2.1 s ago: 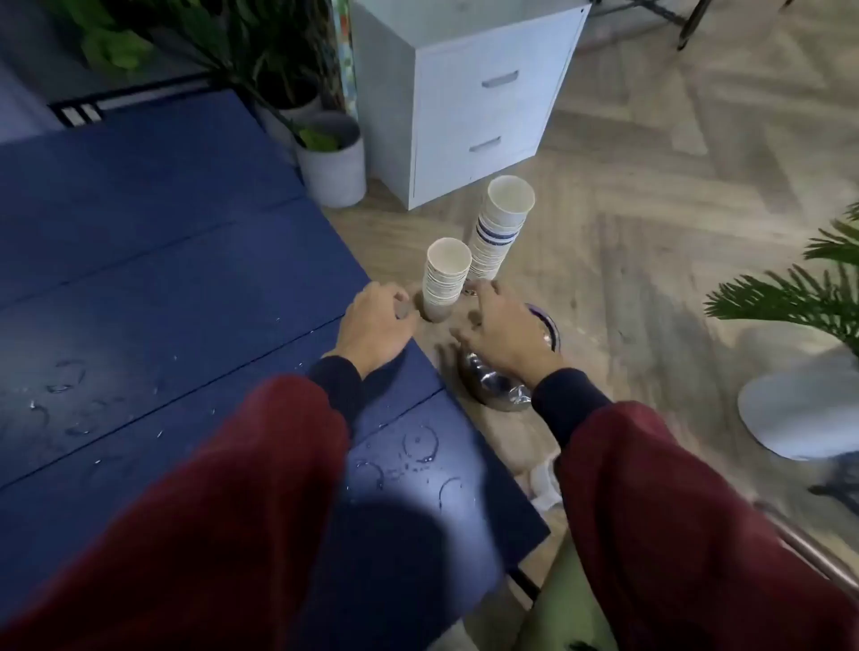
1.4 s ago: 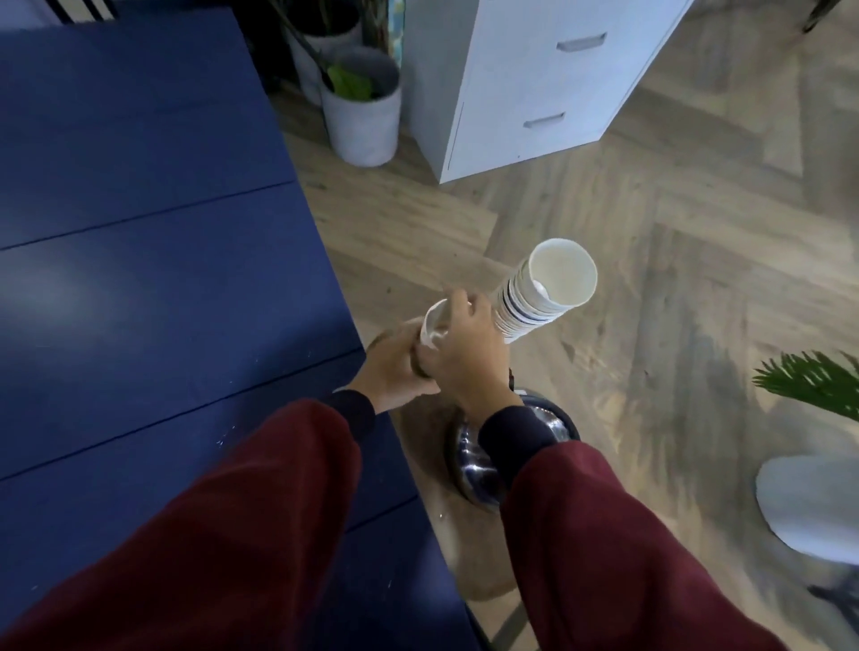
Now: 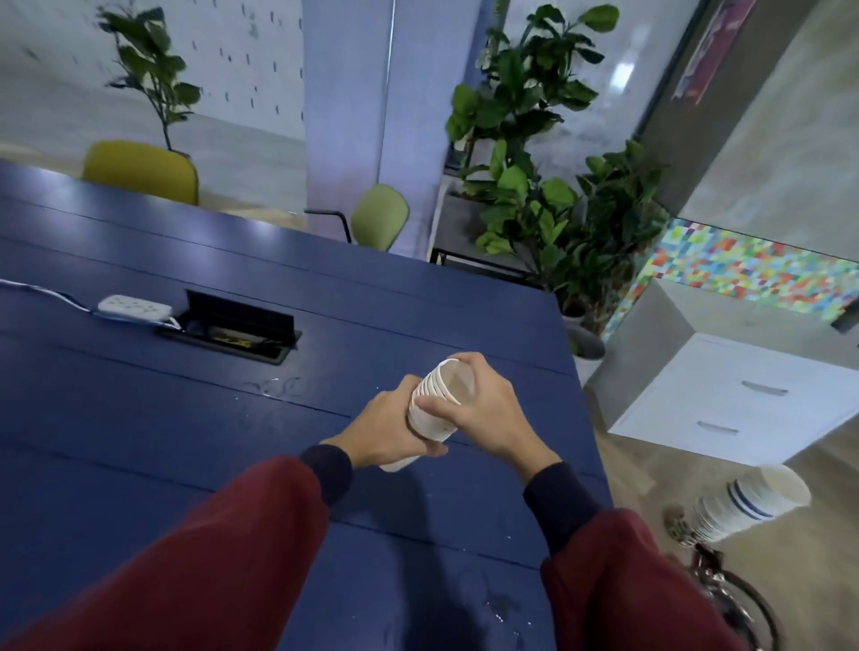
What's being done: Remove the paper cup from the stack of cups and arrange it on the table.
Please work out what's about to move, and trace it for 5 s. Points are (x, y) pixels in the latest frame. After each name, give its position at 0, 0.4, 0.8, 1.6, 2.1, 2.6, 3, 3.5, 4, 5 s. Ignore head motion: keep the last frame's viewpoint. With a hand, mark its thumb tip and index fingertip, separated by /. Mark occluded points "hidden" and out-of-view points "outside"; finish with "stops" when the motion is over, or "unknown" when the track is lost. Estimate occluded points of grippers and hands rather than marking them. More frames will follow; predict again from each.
short stack of white paper cups: (432, 409) (354, 423) (309, 406) (257, 390) (238, 406) (243, 418) (229, 419) (224, 418) (220, 426) (202, 448)
left hand: (444, 450)/(431, 404) (395, 435)/(368, 403) (356, 389)/(346, 354) (295, 381)/(301, 355) (281, 385)/(280, 371) (291, 400)/(293, 391) (278, 399)/(282, 390) (267, 390)/(264, 385) (270, 404)/(271, 400) (255, 432)/(256, 421)
right hand: (419, 400)/(444, 366) (393, 363)/(389, 375) (350, 350)/(349, 368) (320, 338)/(314, 354) (371, 373)/(372, 370) (297, 381)/(292, 393) (290, 374)/(285, 392) (309, 366)/(305, 372) (274, 389)/(272, 405) (296, 406)/(294, 391)

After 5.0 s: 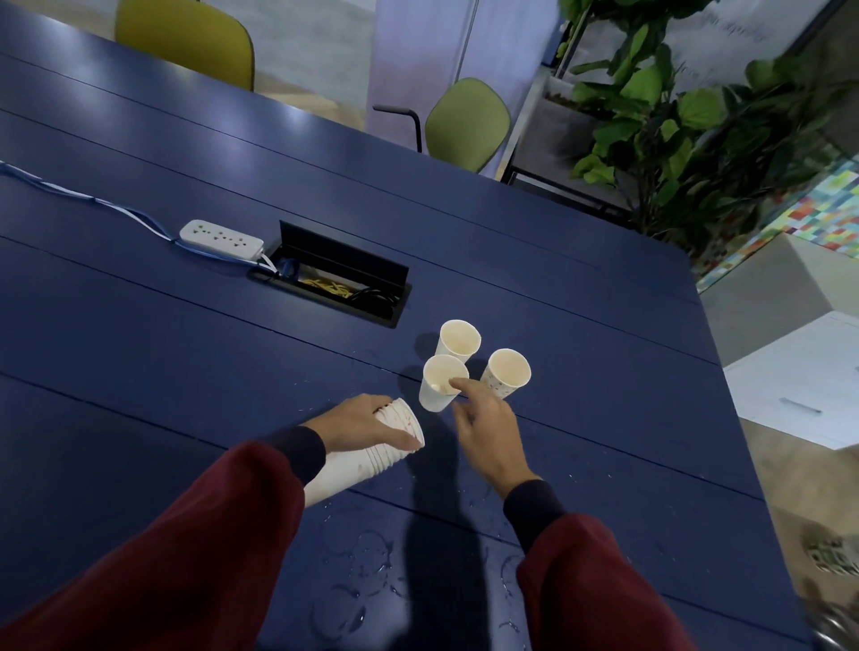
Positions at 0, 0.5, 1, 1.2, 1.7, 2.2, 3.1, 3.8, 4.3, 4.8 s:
short stack of white paper cups: (360, 456) (413, 482) (437, 496) (450, 496) (467, 485) (451, 505) (463, 517) (459, 518) (462, 530) (429, 523)
dotted paper cup: hidden hidden hidden hidden hidden (518, 439) (487, 417) stops
left hand: (420, 442)/(401, 414) (478, 462)/(469, 444) (502, 471)/(476, 449) (510, 466)/(482, 449) (524, 463)/(508, 451) (515, 480)/(493, 467) (524, 496)/(507, 492) (529, 474)/(469, 459) (526, 467)/(506, 500) (483, 517)/(475, 487)
right hand: (458, 407)/(451, 385) (480, 440)/(474, 463) (573, 421)/(565, 424) (570, 424)/(562, 425) (523, 438)/(519, 458) (556, 423)/(555, 442) (518, 473)/(525, 503) (563, 464)/(555, 454) (518, 489)/(515, 513) (490, 470)/(486, 503)

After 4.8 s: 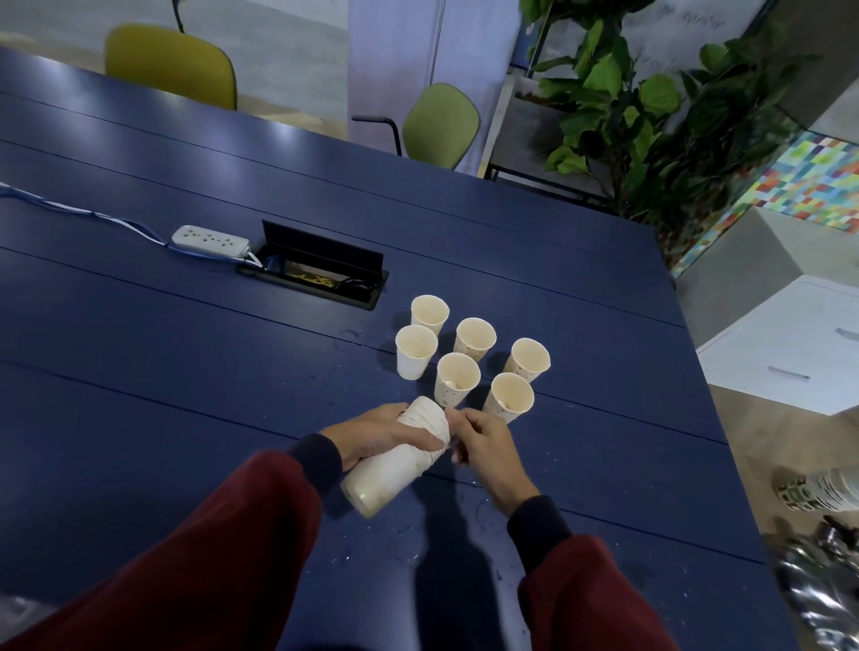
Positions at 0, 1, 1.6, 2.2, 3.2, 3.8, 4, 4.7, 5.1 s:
short stack of white paper cups: (396, 459) (370, 461) (358, 450) (328, 445) (304, 406) (313, 383) (323, 366) (309, 358) (312, 366)
left hand: (441, 448)/(439, 429) (415, 456)/(405, 436) (398, 451)/(398, 426) (371, 437)/(360, 415) (346, 386)/(326, 378) (357, 369)/(342, 363) (360, 350)/(352, 347) (342, 340)/(329, 338) (350, 361)/(341, 350)
right hand: (448, 410)/(448, 441) (483, 446)/(487, 444) (414, 402)/(409, 426) (421, 426)/(426, 434) (379, 395)/(382, 401) (345, 345)/(348, 366) (355, 321)/(355, 343) (364, 314)/(366, 302) (338, 328)/(338, 342)

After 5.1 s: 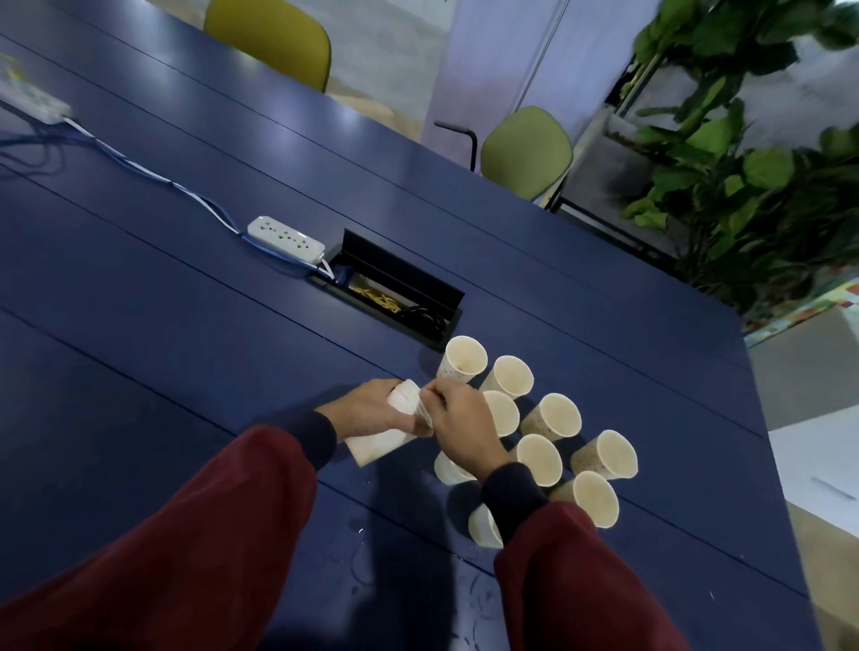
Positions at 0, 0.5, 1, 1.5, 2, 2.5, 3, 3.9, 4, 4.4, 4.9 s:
short stack of white paper cups: (387, 425) (369, 430) (364, 437) (372, 482) (333, 515) (359, 540) (417, 558) (430, 515) (426, 518) (430, 537) (429, 540)
left hand: (431, 432)/(420, 412) (416, 431)/(403, 418) (409, 433)/(395, 428) (409, 499)/(409, 473) (371, 517)/(358, 486) (400, 563)/(393, 538) (451, 597)/(450, 550) (447, 557)/(429, 499) (442, 564)/(421, 505) (446, 572)/(399, 521) (592, 582)/(593, 544)
right hand: (426, 390)/(421, 405) (458, 375)/(451, 381) (422, 400)/(421, 393) (419, 438)/(423, 472) (388, 486)/(392, 458) (399, 514)/(402, 548) (466, 539)/(459, 572) (488, 626)/(488, 612) (489, 639)/(486, 601) outside/(523, 615) outside/(661, 641)

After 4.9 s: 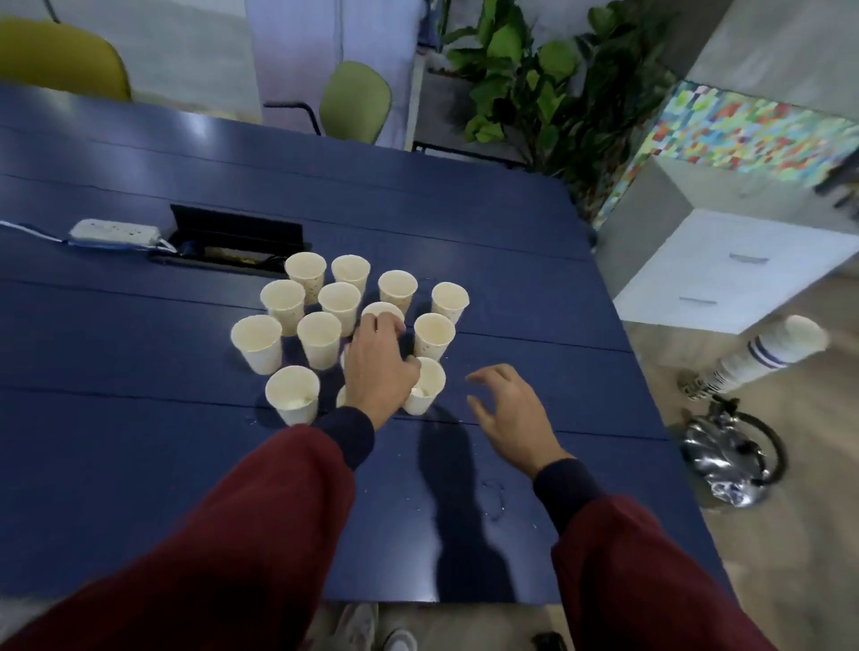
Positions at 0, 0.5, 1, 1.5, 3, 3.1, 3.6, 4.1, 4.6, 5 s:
tall stack of cups with blue bands: (754, 358) (754, 358) (754, 358) (737, 373) (642, 338) (618, 341) (486, 370) (552, 326) (541, 343) (478, 364)
green and black patterned cups: (698, 387) (698, 387) (698, 387) hidden (609, 372) (583, 383) (453, 443) (439, 441) (433, 455) (433, 455)
left hand: (408, 360)/(401, 334) (595, 375)/(596, 358) (705, 364)/(709, 353) (751, 385)/(731, 360) (678, 352)/(663, 325) (650, 362)/(637, 334) (488, 423)/(479, 387) (460, 460)/(439, 409) (491, 435)/(458, 368) (527, 328)/(506, 318)
right hand: (473, 399)/(471, 382) (651, 414)/(652, 401) (770, 388)/(769, 380) (756, 362)/(777, 360) (701, 313)/(686, 316) (666, 321)/(652, 322) (478, 382)/(495, 350) (528, 353)/(548, 323) (536, 362)/(544, 343) (484, 382)/(486, 359)

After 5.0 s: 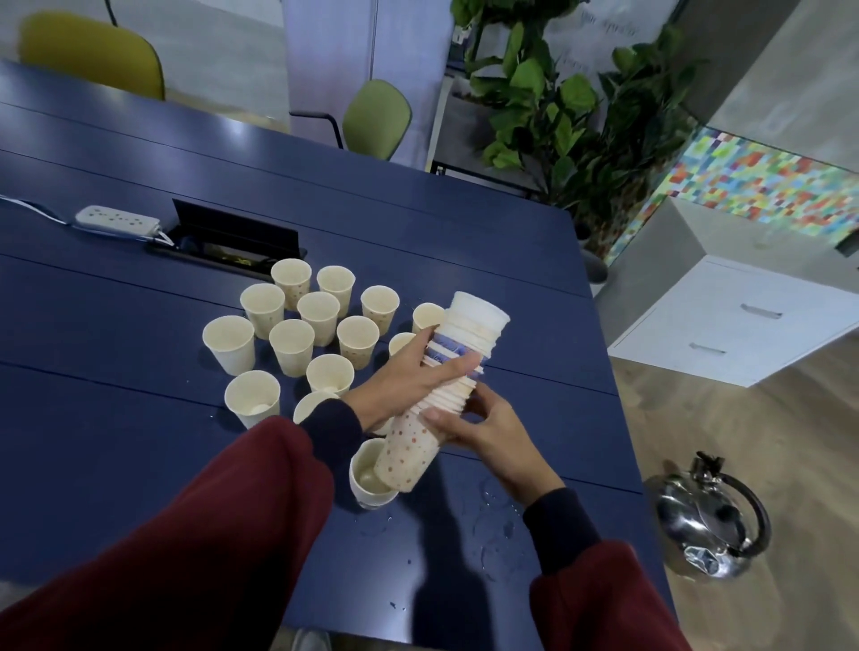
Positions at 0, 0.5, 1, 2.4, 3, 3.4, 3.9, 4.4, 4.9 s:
tall stack of cups with blue bands: (443, 389) (465, 385) (443, 366) (353, 340) (357, 330) (361, 341) (371, 348) (374, 359) (411, 366)
white paper cup: hidden (520, 321) (542, 311) (447, 342) stops
cream paper cup: hidden hidden hidden (460, 323) (444, 360) (444, 360) (444, 360) (444, 360) hidden
white paper cup: hidden hidden hidden hidden hidden (420, 293) (503, 393) (474, 406) (474, 406)
left hand: (478, 359)/(465, 347) (517, 367)/(506, 335) (482, 326)/(474, 321) (405, 298)/(406, 308) (409, 294)/(410, 307) (418, 308)/(419, 318) (431, 310)/(430, 324) (436, 317)/(437, 335) (454, 318)/(462, 347)
right hand: (429, 410)/(440, 386) (544, 329)/(532, 326) (561, 313)/(550, 326) (489, 324)/(479, 343) (445, 302)/(437, 311) (442, 291)/(438, 315) (529, 390)/(521, 405) (485, 354)/(478, 361) (437, 338)/(460, 343)

